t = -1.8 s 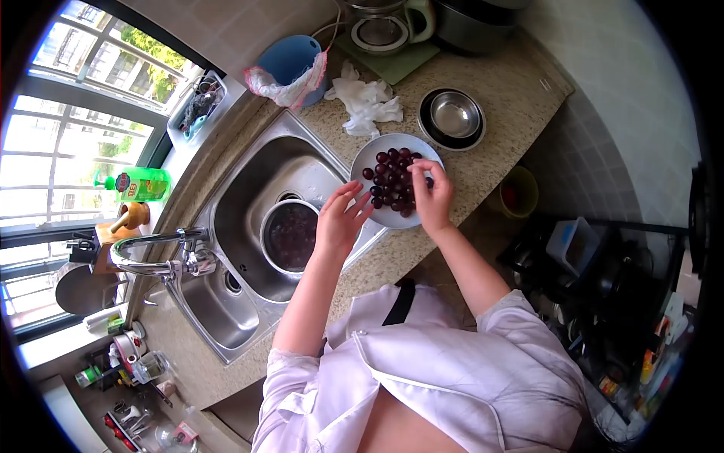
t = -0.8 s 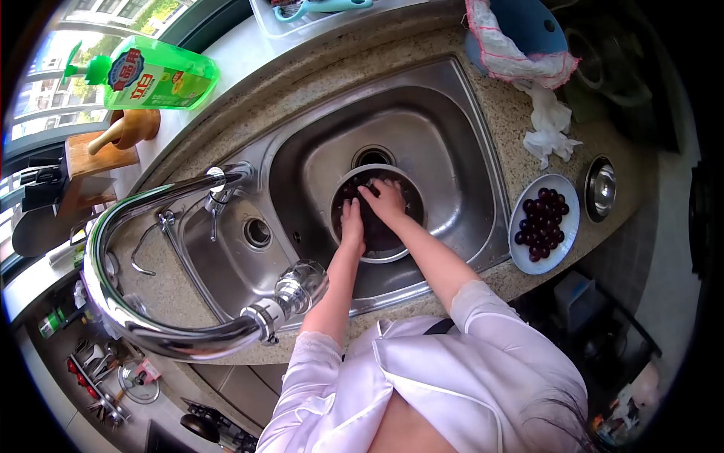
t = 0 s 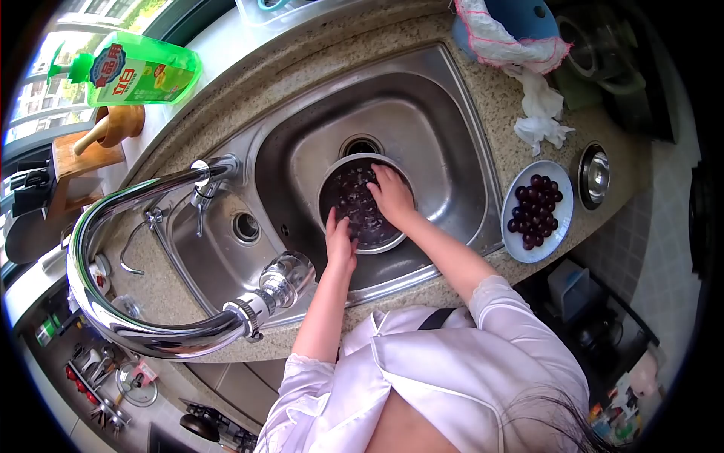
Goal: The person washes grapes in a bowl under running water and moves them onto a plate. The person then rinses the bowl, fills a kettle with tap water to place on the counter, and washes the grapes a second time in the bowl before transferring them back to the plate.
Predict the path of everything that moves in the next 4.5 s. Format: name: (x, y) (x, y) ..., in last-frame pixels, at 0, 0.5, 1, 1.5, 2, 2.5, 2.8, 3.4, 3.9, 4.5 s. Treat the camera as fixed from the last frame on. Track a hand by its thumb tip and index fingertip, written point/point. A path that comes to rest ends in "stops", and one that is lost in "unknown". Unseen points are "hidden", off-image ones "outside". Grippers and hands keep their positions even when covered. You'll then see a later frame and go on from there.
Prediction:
handful of dark grapes: hidden (350, 212) (345, 220) (344, 239) (514, 242) (555, 221) (554, 221) hidden hidden hidden
left hand: (346, 216)/(340, 207) (333, 202)/(351, 196) (326, 208)/(343, 199) (331, 224)/(360, 214) (491, 212)/(508, 209) (550, 225)/(555, 209) (536, 220)/(546, 199) (533, 234)/(530, 211) (507, 257)/(513, 241) (443, 261)/(446, 251)
right hand: (369, 185)/(372, 168) (344, 208)/(348, 199) (342, 225)/(345, 213) (340, 241)/(341, 229) (519, 253)/(530, 244) (564, 224)/(570, 219) (571, 227)/(573, 223) (562, 236)/(563, 233) (550, 235)/(559, 224) (563, 232)/(563, 228)

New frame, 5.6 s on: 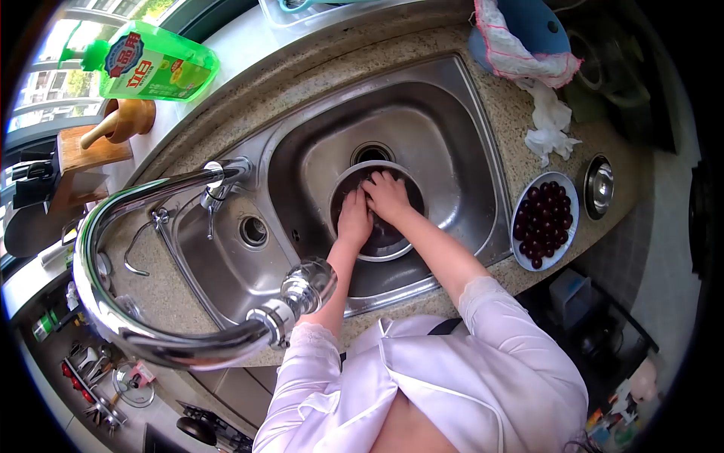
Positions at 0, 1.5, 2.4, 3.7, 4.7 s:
handful of dark grapes: hidden (373, 201) (366, 222) (567, 227) (568, 235)
left hand: (369, 211)/(363, 187) (372, 208)/(362, 203) (347, 211)/(361, 206) (562, 220)/(569, 209) (559, 229)/(567, 206)
right hand: (370, 201)/(366, 185) (376, 206)/(380, 194) (361, 227)/(365, 215) (566, 235)/(578, 228) (576, 242)/(584, 228)

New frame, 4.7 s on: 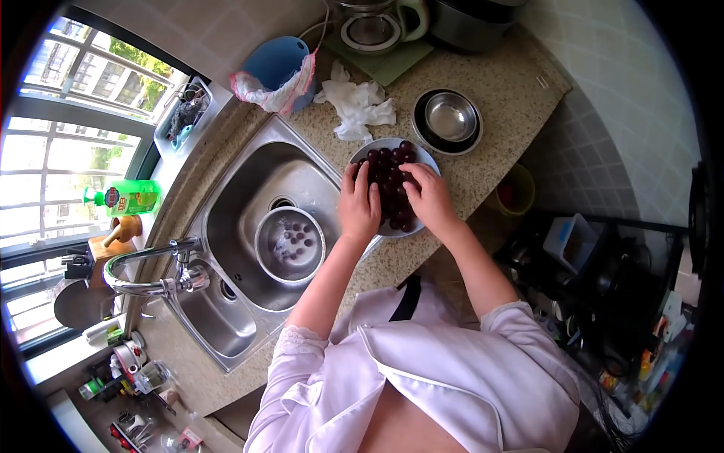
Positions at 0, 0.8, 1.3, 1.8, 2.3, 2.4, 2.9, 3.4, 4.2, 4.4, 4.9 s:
handful of dark grapes: (294, 239) (294, 239) (294, 239) (294, 239) (295, 237) (301, 246) (296, 259) (269, 266) (265, 276) (266, 279) (291, 254)
few dark grapes: hidden hidden hidden hidden hidden hidden (260, 240) (260, 240) (252, 259) (257, 260) (289, 249)
left hand: (374, 185)/(365, 163) (337, 220)/(324, 200) (288, 263)/(283, 250) (278, 263)/(266, 251) (293, 250)/(287, 234) (296, 248)/(291, 237) (287, 247)/(293, 245) (256, 259)/(257, 255) (250, 271)/(253, 266) (252, 273)/(255, 268) (285, 242)/(282, 238)
right hand: (407, 185)/(403, 168) (392, 197)/(394, 190) (358, 204)/(356, 192) (293, 249)/(287, 239) (300, 242)/(292, 231) (301, 244)/(295, 236) (287, 262)/(285, 254) (293, 243)/(290, 227) (278, 263)/(275, 259) (280, 267)/(279, 264) (313, 249)/(310, 243)

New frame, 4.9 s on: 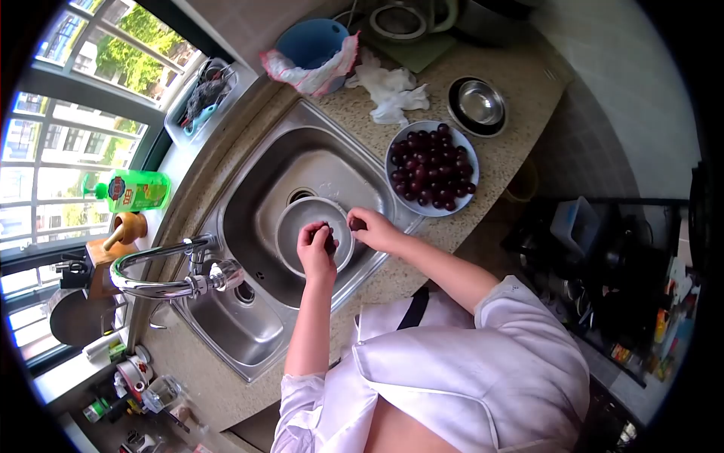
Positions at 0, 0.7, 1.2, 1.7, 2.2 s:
handful of dark grapes: (328, 242) (420, 161) hidden hidden hidden
few dark grapes: (359, 224) (499, 147) hidden hidden hidden
left hand: (325, 228)/(321, 225) (428, 162)/(422, 139) (432, 176)/(423, 145) (429, 177)/(414, 145) (427, 180)/(397, 149)
right hand: (355, 235)/(351, 228) (459, 158)/(458, 143) (453, 153)/(453, 142) (436, 153)/(435, 140) (445, 154)/(439, 142)

